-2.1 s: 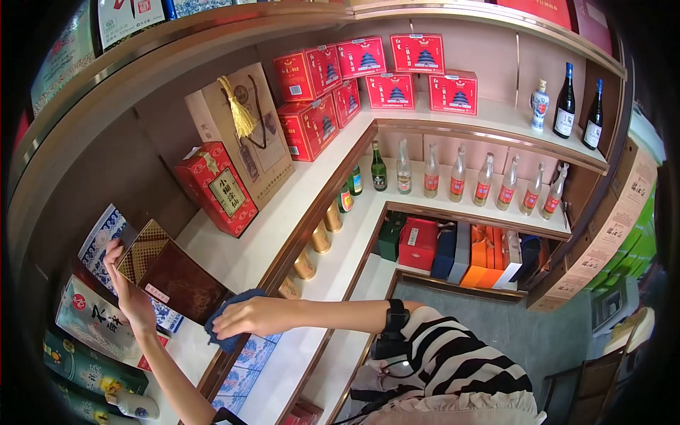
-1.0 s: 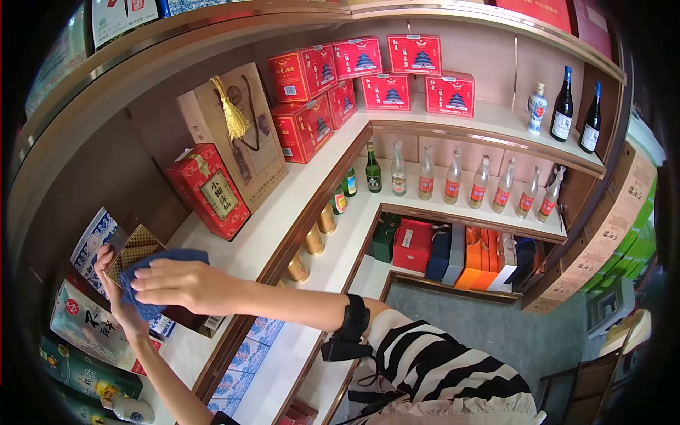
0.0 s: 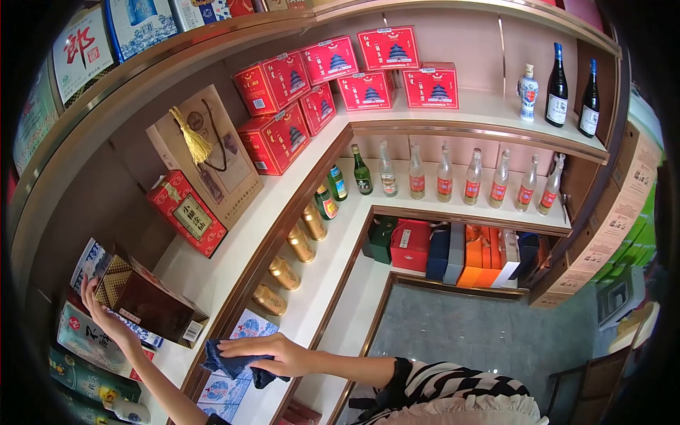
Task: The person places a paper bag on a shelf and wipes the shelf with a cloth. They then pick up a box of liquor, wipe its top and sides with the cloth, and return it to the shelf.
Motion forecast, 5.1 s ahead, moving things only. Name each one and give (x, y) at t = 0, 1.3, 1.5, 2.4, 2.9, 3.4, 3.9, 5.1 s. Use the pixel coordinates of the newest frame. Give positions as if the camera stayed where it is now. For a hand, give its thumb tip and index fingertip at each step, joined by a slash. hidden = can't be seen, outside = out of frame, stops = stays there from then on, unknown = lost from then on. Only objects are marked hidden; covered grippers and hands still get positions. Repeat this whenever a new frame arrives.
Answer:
dark blue cloth: (238, 361) (283, 333) (283, 330) (294, 316) (296, 313) (295, 315) (296, 316) (268, 322)
brown and gold Lang liquor box: (147, 300) (148, 295) (148, 295) (150, 293) (146, 292) (146, 292) (143, 297) (156, 289)
left hand: (92, 297)/(94, 277) (98, 311)/(91, 313) (105, 321)/(98, 319) (147, 294)/(115, 313) (158, 282)/(119, 317) (156, 288)/(120, 318) (158, 296)/(122, 309) (154, 312)/(133, 292)
right hand: (251, 367)/(224, 353) (288, 334)/(267, 316) (289, 332)/(266, 316) (295, 315)/(279, 299) (297, 314)/(281, 298) (297, 314)/(282, 299) (295, 316)/(282, 304) (271, 323)/(259, 306)

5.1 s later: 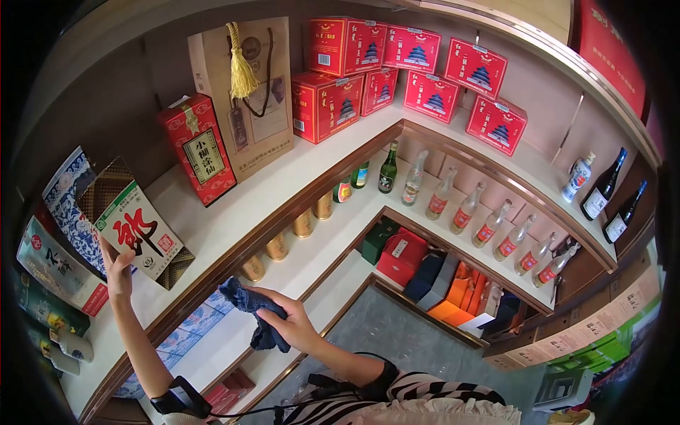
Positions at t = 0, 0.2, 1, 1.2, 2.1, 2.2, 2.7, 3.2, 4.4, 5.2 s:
dark blue cloth: (255, 310) (245, 309) (237, 307) (235, 306) (124, 228) (156, 259) (99, 207) (169, 291) (122, 232) (147, 262)
brown and gold Lang liquor box: (136, 225) (133, 223) (133, 224) (131, 226) (123, 224) stops
left hand: (126, 255)/(109, 220) (129, 253)/(103, 220) (95, 213)/(79, 187) (89, 212)/(79, 184) (72, 197)/(89, 179) stops
right hand: (258, 312)/(249, 288) (249, 310)/(239, 286) (238, 309)/(231, 284) (236, 307)/(231, 283) (141, 238)/(115, 240) (166, 263)/(142, 271) (117, 220)/(90, 222) (180, 285)/(156, 290) (139, 237)/(113, 245) (159, 263)/(134, 274)

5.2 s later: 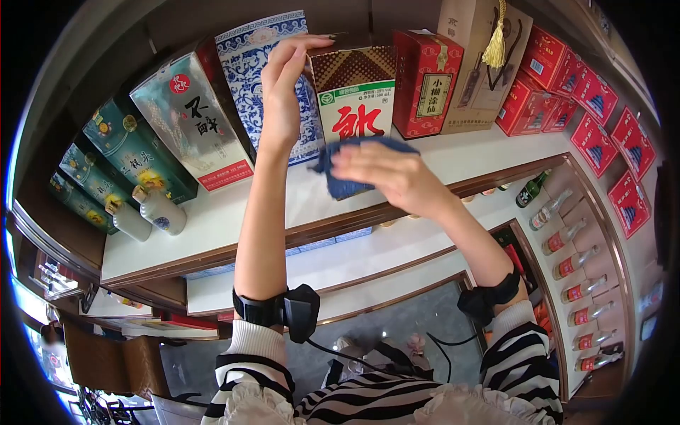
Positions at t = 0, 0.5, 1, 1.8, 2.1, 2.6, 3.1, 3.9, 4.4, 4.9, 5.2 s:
dark blue cloth: (359, 166) (376, 110) (391, 168) (354, 111) (347, 133) (385, 82) (377, 196) (370, 193) (361, 173) (337, 98) (362, 186)
right hand: (370, 173)/(339, 171) (396, 127)/(373, 110) (409, 173)/(380, 160) (381, 140)/(349, 110) (357, 148)/(329, 134) (403, 116)/(381, 81) (390, 204)/(364, 195) (385, 194)/(356, 181) (372, 184)/(348, 175) (356, 120)/(331, 99) (375, 198)/(348, 185)

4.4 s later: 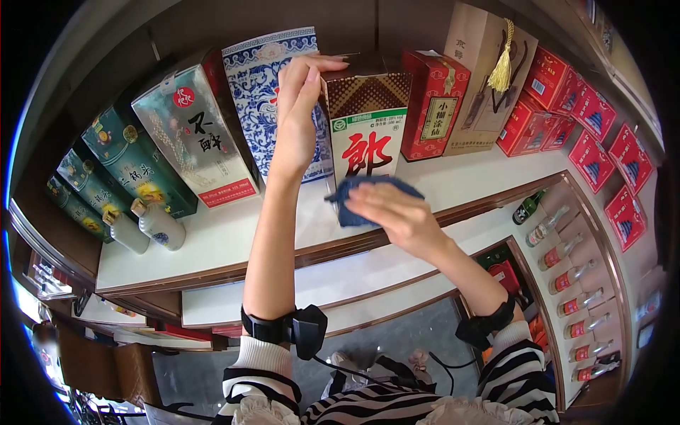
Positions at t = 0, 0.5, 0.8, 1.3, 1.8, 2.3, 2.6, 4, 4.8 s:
dark blue cloth: (368, 199) (351, 126) (368, 212) (393, 126) (409, 231) (474, 280) (474, 281) hidden (466, 193)
brown and gold Lang liquor box: (367, 136) (362, 142) (365, 141) (366, 144) (376, 142) (366, 143) (362, 140) (402, 131) (401, 134)
left hand: (316, 71)/(342, 69) (312, 72)/(341, 69) (312, 73)/(341, 70) (311, 70)/(340, 66) (348, 83)/(345, 65) (385, 149)/(303, 105) (375, 149)/(318, 116) (401, 123)/(379, 65) (377, 96)/(384, 70)
right hand: (377, 210)/(354, 201) (367, 149)/(345, 127) (380, 223)/(355, 211) (405, 146)/(387, 128) (424, 243)/(412, 220) (477, 283)/(484, 256) (479, 282)/(485, 257) unknown

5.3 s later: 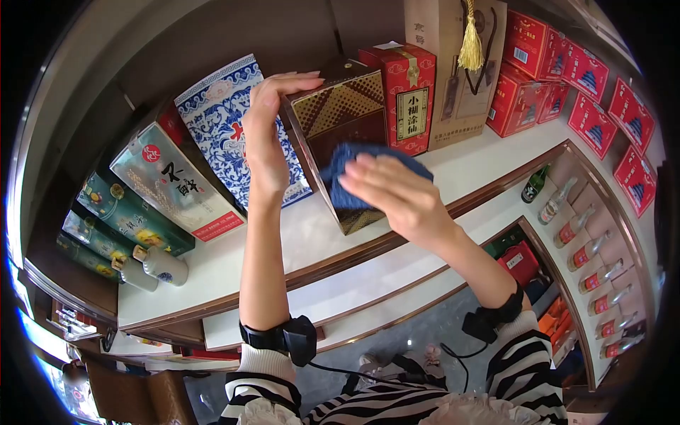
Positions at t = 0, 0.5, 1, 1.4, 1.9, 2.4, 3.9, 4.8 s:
dark blue cloth: (363, 175) (359, 140) (369, 243) (360, 189) (377, 163) (379, 240) (379, 225) (325, 178)
brown and gold Lang liquor box: (342, 145) (346, 161) (344, 162) (342, 161) (347, 163) (344, 162) (343, 166) (337, 169)
left hand: (271, 97)/(314, 86) (272, 95)/(320, 88) (274, 98)/(320, 84) (279, 94)/(319, 82) (323, 98)/(319, 84) (308, 95)/(313, 89) (288, 98)/(317, 87) (258, 94)/(316, 85)
right hand: (369, 194)/(349, 178) (377, 157)/(343, 145) (389, 239)/(363, 236) (377, 189)/(347, 189) (402, 163)/(371, 152) (402, 228)/(369, 226) (407, 214)/(379, 205) (376, 168)/(338, 155)

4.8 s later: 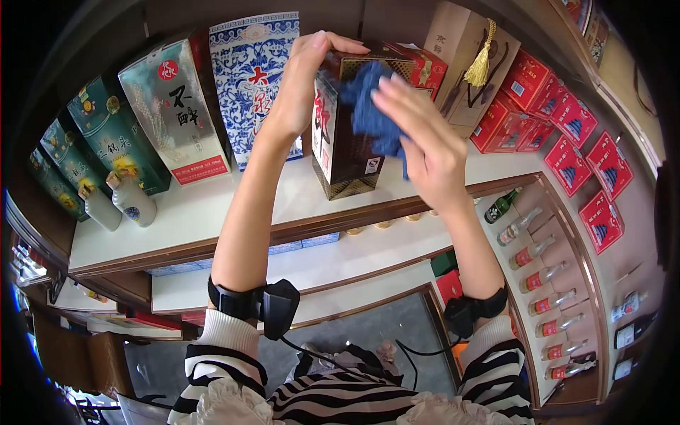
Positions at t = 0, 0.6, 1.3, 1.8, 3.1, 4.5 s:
dark blue cloth: (376, 108) (352, 183) (385, 184) (372, 198) (481, 171) (481, 171)
brown and gold Lang liquor box: (357, 123) (357, 122) (359, 125) (361, 122) (378, 116) (357, 105)
left hand: (318, 38)/(358, 52) (325, 41)/(359, 52) (370, 61)/(359, 56) (360, 54)/(360, 56) (375, 77)/(358, 55) (369, 154)/(319, 129)
right hand: (394, 128)/(372, 106) (375, 187)/(351, 172) (398, 186)/(376, 164) (381, 204)/(359, 192) (410, 131)/(402, 118) (357, 177)/(403, 136)

